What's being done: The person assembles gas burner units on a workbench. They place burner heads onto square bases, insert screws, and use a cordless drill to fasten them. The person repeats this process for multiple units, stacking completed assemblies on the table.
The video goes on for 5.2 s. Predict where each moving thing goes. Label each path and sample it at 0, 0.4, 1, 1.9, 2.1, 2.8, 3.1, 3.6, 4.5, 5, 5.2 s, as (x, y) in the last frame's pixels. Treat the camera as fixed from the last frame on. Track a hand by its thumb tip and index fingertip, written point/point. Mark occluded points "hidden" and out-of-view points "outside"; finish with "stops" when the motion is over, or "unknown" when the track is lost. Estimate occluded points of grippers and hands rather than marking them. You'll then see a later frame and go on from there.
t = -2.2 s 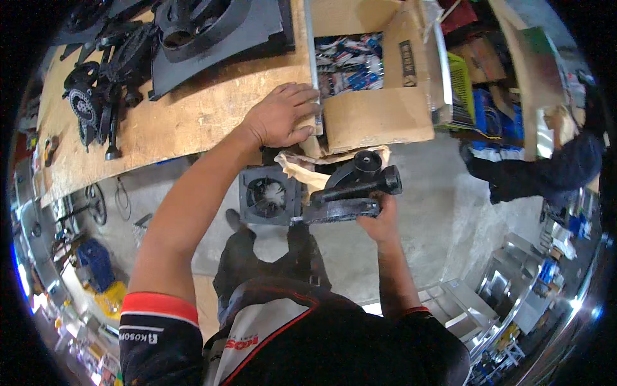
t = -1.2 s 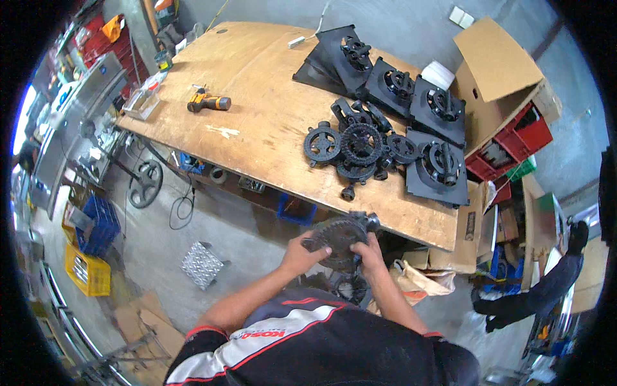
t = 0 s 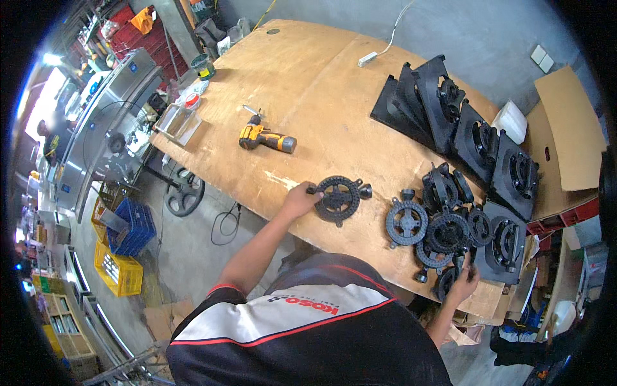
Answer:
black cast-iron ring burner: (336, 199) (338, 199) (338, 199) (341, 183) (347, 171) (342, 176) (355, 171) (334, 180) stops
yellow and black cordless drill: (262, 139) (263, 138) (266, 146) (254, 148) stops
left hand: (322, 197)/(314, 190) (257, 127)/(243, 118) (260, 138)/(249, 135) (321, 166)/(326, 160) (339, 158)/(341, 141) (341, 170)/(345, 149) (342, 165)/(351, 145) (324, 193)/(318, 177) (353, 250)/(351, 220) (370, 250)/(370, 218) (368, 255)/(368, 223)
right hand: (466, 268)/(472, 265) (413, 256)/(418, 251) (400, 250)/(408, 244) (371, 208)/(386, 190) (357, 212)/(369, 195) (339, 214)/(350, 208) (387, 184)/(392, 170) (358, 243)/(363, 234) (364, 313)/(361, 317) (369, 321)/(364, 323) (374, 325)/(368, 327)

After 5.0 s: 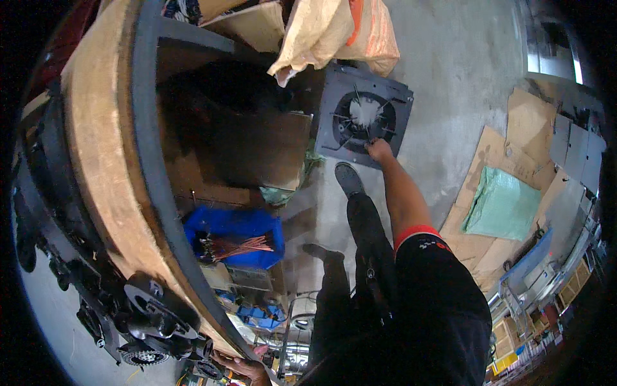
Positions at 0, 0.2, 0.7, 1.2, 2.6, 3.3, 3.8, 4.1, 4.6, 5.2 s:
black cast-iron ring burner: (208, 370) (208, 370) (208, 370) (208, 370) (215, 355) (221, 352) (223, 351) (223, 353) (224, 354) (223, 362)
square black burner base: (364, 116) (358, 120) (421, 210) (330, 377) outside (216, 383) (220, 363) stops
left hand: (233, 356)/(212, 349) (239, 356)/(217, 348) (212, 361)/(201, 359) (233, 361)/(225, 360) (217, 355)/(217, 346) (221, 356)/(220, 344) (220, 358)/(216, 345) (223, 364)/(218, 353) (225, 366)/(224, 357) (228, 378)/(224, 366)
right hand: (364, 143)/(370, 144) (367, 146)/(373, 148) (411, 181)/(416, 177) (365, 382)/(371, 368) (228, 379)/(232, 377) (232, 377)/(225, 369) (217, 350)/(207, 333) (213, 350)/(200, 337) stops

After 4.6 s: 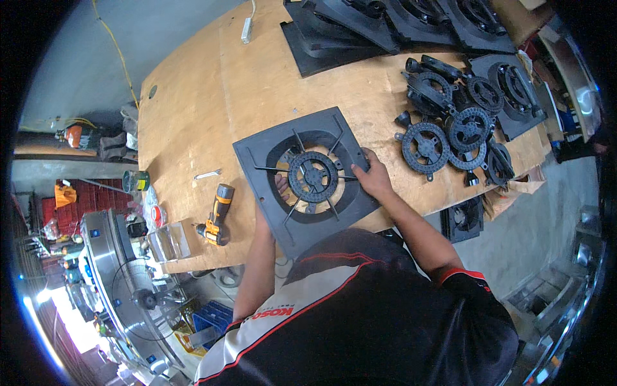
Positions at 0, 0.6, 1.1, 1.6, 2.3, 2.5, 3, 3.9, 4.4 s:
black cast-iron ring burner: (312, 177) (307, 178) (276, 181) stops
square black burner base: (307, 178) (309, 178) (288, 181) (271, 187) stops
left hand: (270, 181)/(279, 176) (265, 191)/(277, 181) (248, 199)/(255, 187) (212, 202)/(213, 197) (194, 218)/(186, 216) (174, 223)/(170, 218) (186, 236)/(187, 236) (185, 240)/(188, 241) (174, 244)/(174, 242)
right hand: (353, 166)/(363, 148) (349, 167)/(359, 145) (329, 174)/(340, 152) (341, 160)/(345, 145) (358, 132)/(363, 131) (361, 133)/(366, 131) (360, 139)/(364, 137) stops

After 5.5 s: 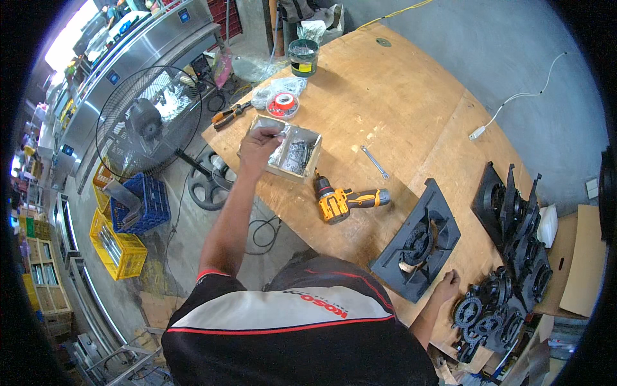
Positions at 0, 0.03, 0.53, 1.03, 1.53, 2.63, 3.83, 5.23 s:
small silver screw: (281, 135) (288, 136) (397, 234) (394, 253) (390, 251) hidden hidden hidden
small silver screw: hidden hidden (388, 229) (334, 223) (341, 245) (425, 214) (422, 214) hidden
left hand: (280, 138)/(277, 132) (284, 140)/(281, 134) (390, 229)/(389, 223) (334, 214)/(339, 213) (343, 238)/(343, 235) (380, 250)/(384, 233) (375, 256)/(375, 243) (408, 227)/(394, 200)
right hand: (450, 272)/(451, 270) (453, 272)/(456, 269) (399, 242)/(401, 231) (396, 258)/(395, 252) (391, 254)/(390, 248) (427, 216)/(426, 211) (428, 213)/(426, 207) (432, 261)/(435, 257)

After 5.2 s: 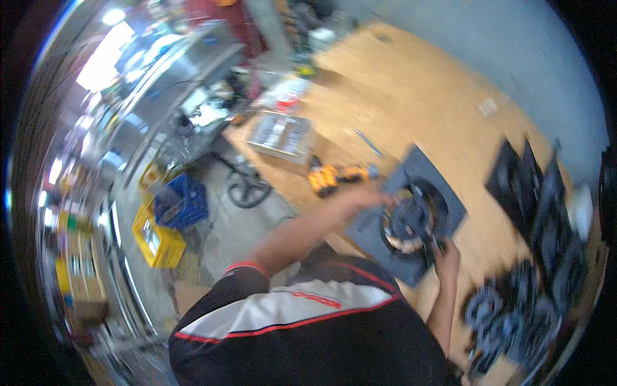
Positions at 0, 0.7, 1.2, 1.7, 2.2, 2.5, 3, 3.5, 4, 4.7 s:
black cast-iron ring burner: (409, 218) (404, 216) (407, 218) (410, 220) (411, 225) (405, 212) (408, 218) (395, 203) stops
square black burner base: (408, 216) (408, 219) (410, 220) (412, 222) (413, 226) (408, 214) (407, 218) (394, 202) stops
left hand: (395, 204)/(384, 181) (376, 191)/(377, 184) (376, 191)/(386, 185) (380, 197)/(391, 190) (379, 196)/(390, 193) (374, 180)/(380, 174) (331, 162)/(330, 156) (294, 149)/(291, 141) (291, 148)/(290, 141) (275, 129)/(274, 124)
right hand: (434, 245)/(439, 242) (419, 240)/(421, 241) (417, 233)/(419, 232) (417, 228)/(418, 228) (423, 233)/(445, 221) (423, 223)/(446, 217) (429, 238)/(457, 230) (420, 228)/(449, 227) (444, 240)/(456, 239) (444, 258)/(452, 261)

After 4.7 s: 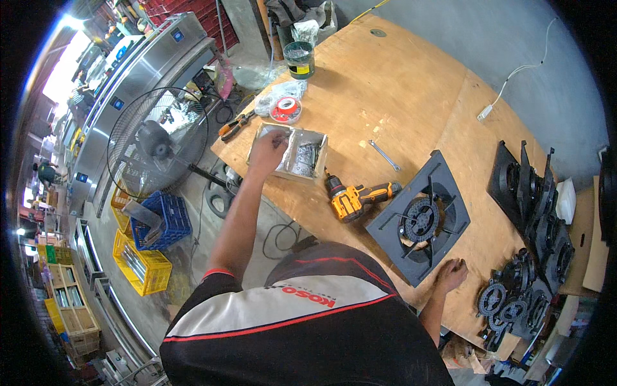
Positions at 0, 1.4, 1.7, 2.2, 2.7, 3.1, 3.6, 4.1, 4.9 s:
yellow and black cordless drill: (359, 198) (359, 198) (359, 198) (359, 198) (359, 198) (359, 198) (359, 198) (344, 212) (481, 248)
small metal nuts: hidden hidden hidden hidden (327, 153) (377, 172) (378, 176) stops
left hand: (286, 142)/(282, 135) (318, 171)/(318, 165) (323, 167)/(321, 163) (305, 156)/(303, 150) (320, 161)/(322, 154) (367, 174)/(370, 170) (363, 173)/(363, 165) (358, 203)/(356, 186) (443, 263)/(456, 260)
right hand: (456, 260)/(462, 261) (456, 256)/(460, 256) (459, 262)/(464, 262) (455, 261)/(459, 262) (454, 263)/(457, 263) (452, 264)/(456, 263) (451, 264)/(453, 262) (457, 255)/(459, 252) (462, 246)/(449, 224)

